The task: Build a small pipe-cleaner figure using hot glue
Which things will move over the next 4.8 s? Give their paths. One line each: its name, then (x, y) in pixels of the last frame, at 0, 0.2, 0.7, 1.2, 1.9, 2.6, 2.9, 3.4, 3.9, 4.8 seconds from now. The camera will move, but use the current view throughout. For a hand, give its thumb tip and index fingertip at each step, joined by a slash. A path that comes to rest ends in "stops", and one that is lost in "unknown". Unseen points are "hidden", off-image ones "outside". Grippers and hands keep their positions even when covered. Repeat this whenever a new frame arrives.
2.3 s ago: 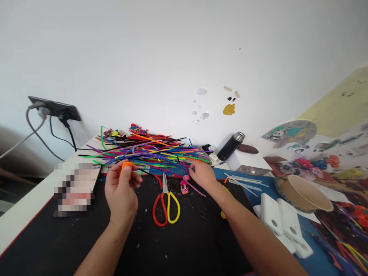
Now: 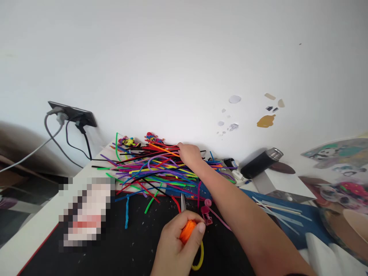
orange pipe-cleaner coil: (188, 231) (189, 230) (188, 226) (191, 241) (179, 231) (196, 241) (195, 224) (179, 209) (200, 223) (214, 272)
long red pipe cleaner: (164, 147) (163, 147) (177, 159) (180, 206) (193, 213) (199, 225) (212, 219) (232, 227) outside outside
left hand: (203, 222)/(204, 227) (203, 222)/(204, 228) (202, 221)/(202, 223) (205, 226)/(206, 220) (188, 209)/(189, 205) (210, 222)/(206, 219) (203, 228)/(201, 206) (185, 204)/(182, 191) (210, 227)/(203, 209) outside/(231, 270)
right hand: (179, 150)/(179, 148) (179, 150)/(180, 150) (205, 164)/(206, 168) (200, 246)/(203, 258) (223, 223)/(213, 221) (235, 228)/(220, 224) (257, 230)/(240, 220) (288, 219)/(271, 220) (256, 230)/(238, 242) (243, 221)/(228, 228)

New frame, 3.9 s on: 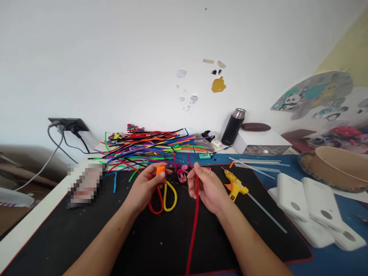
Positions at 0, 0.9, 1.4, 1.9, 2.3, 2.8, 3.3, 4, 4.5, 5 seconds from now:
orange pipe-cleaner coil: (161, 172) (177, 205) (183, 207) (183, 209) (154, 178) stops
long red pipe cleaner: (194, 224) (199, 223) (197, 226) (199, 231) (144, 165) (141, 167) (141, 168) (145, 170) (137, 166) (119, 159)
left hand: (167, 172)/(167, 165) (188, 217)/(194, 205) (192, 216)/(192, 202) (186, 208)/(196, 209) (167, 172)/(167, 172) (171, 173)/(169, 175) (170, 172)/(167, 174) stops
right hand: (196, 162)/(189, 177) (193, 162)/(186, 173) (191, 164)/(184, 175) (186, 168)/(179, 179) (181, 170)/(181, 184) (180, 173)/(179, 185) (180, 172)/(181, 180) (183, 171)/(182, 173) (175, 179)/(174, 184) (176, 182)/(171, 188)

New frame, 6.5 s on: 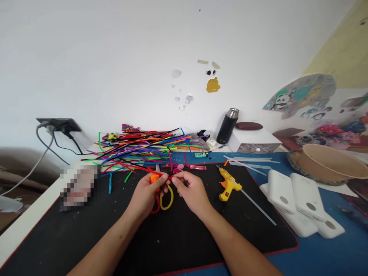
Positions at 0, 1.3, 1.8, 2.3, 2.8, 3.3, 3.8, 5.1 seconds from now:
orange pipe-cleaner coil: (155, 178) (157, 181) (149, 176) (145, 173) (145, 173) (145, 174) (150, 176) (150, 176)
long red pipe cleaner: (137, 166) (174, 142) (149, 148) (141, 148) (141, 148) (141, 149) (148, 152) (142, 155)
left hand: (170, 174)/(168, 178) (171, 180)/(167, 183) (164, 172)/(160, 176) (160, 167)/(154, 171) (160, 167)/(154, 172) (160, 168)/(155, 172) (164, 171)/(160, 174) (164, 170)/(160, 175)
right hand: (173, 178)/(171, 182) (170, 185)/(169, 190) (166, 192)/(163, 195) (160, 207)/(157, 210) (172, 189)/(168, 186) (171, 191)/(167, 191) (170, 189)/(164, 191) (168, 186)/(167, 191)

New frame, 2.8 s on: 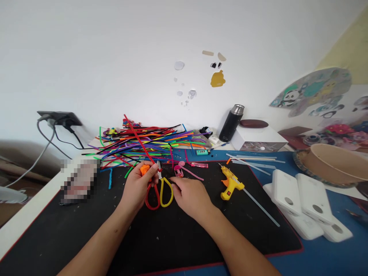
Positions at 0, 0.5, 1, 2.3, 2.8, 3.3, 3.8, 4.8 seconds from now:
orange pipe-cleaner coil: (145, 169) (145, 171) (150, 173) (150, 173) (150, 172) (151, 173) (157, 176) (157, 177)
long red pipe cleaner: (141, 144) (141, 144) (148, 148) (142, 151) (142, 150) (136, 156) (139, 153) (142, 149)
left hand: (160, 164)/(155, 169) (160, 165)/(155, 168) (165, 168)/(161, 171) (165, 167)/(161, 172) (165, 167)/(160, 171) (166, 169)/(163, 173) (172, 174)/(168, 177) (171, 176)/(168, 179)
right hand: (173, 186)/(168, 183) (172, 188)/(168, 188) (170, 186)/(165, 188) (169, 184)/(167, 188) (162, 195)/(159, 198) (171, 179)/(169, 183) (172, 175)/(172, 179) (175, 182)/(174, 185)

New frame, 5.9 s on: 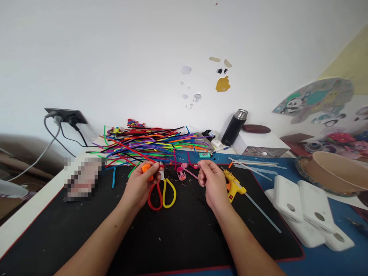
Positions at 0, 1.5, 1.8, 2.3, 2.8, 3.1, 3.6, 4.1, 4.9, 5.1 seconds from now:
orange pipe-cleaner coil: (147, 169) (159, 176) (160, 177) (159, 176) (160, 178) (161, 178) (160, 177) (160, 177) (164, 181) (153, 173)
long red pipe cleaner: (131, 150) (141, 161) (144, 151) (152, 150) (141, 167) (143, 153) (151, 151) (142, 168) (171, 143) (141, 139)
left hand: (162, 163)/(158, 167) (174, 173)/(172, 177) (174, 177)/(171, 180) (174, 176)/(171, 179) (175, 176)/(173, 179) (176, 179)/(172, 181) (175, 177)/(171, 179) (175, 175)/(173, 178) (179, 182)/(174, 182) (168, 169)/(164, 173)
right hand: (201, 160)/(200, 166) (178, 178)/(177, 184) (178, 182)/(177, 187) (176, 182)/(175, 185) (179, 177)/(178, 183) (177, 183)/(176, 187) (175, 182)/(174, 185) (179, 177)/(179, 181) (176, 185)/(176, 191) (186, 169)/(184, 172)

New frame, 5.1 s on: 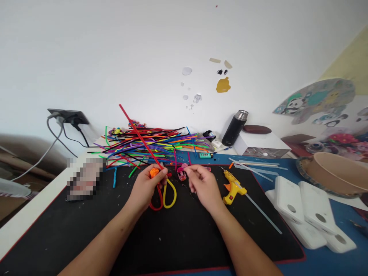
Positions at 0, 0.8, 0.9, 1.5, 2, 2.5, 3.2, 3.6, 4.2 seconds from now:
orange pipe-cleaner coil: (154, 173) (152, 171) (154, 173) (159, 176) (163, 179) (157, 175) (161, 178) stops
long red pipe cleaner: (142, 139) (140, 150) (142, 156) (142, 162) (153, 145) (139, 156) (158, 153) (153, 151) (143, 167)
left hand: (169, 169)/(165, 173) (166, 166)/(163, 172) (169, 168)/(166, 172) (175, 174)/(172, 177) (178, 179)/(174, 180) (173, 172)/(169, 175) (177, 177)/(172, 181) (174, 173)/(169, 178) (176, 176)/(173, 179)
right hand: (187, 169)/(184, 172) (186, 173)/(182, 175) (183, 174)/(180, 175) (178, 177)/(176, 182) (177, 188)/(176, 194) (177, 181)/(174, 184) (178, 185)/(176, 189) (176, 183)/(174, 185) (179, 179)/(177, 184)

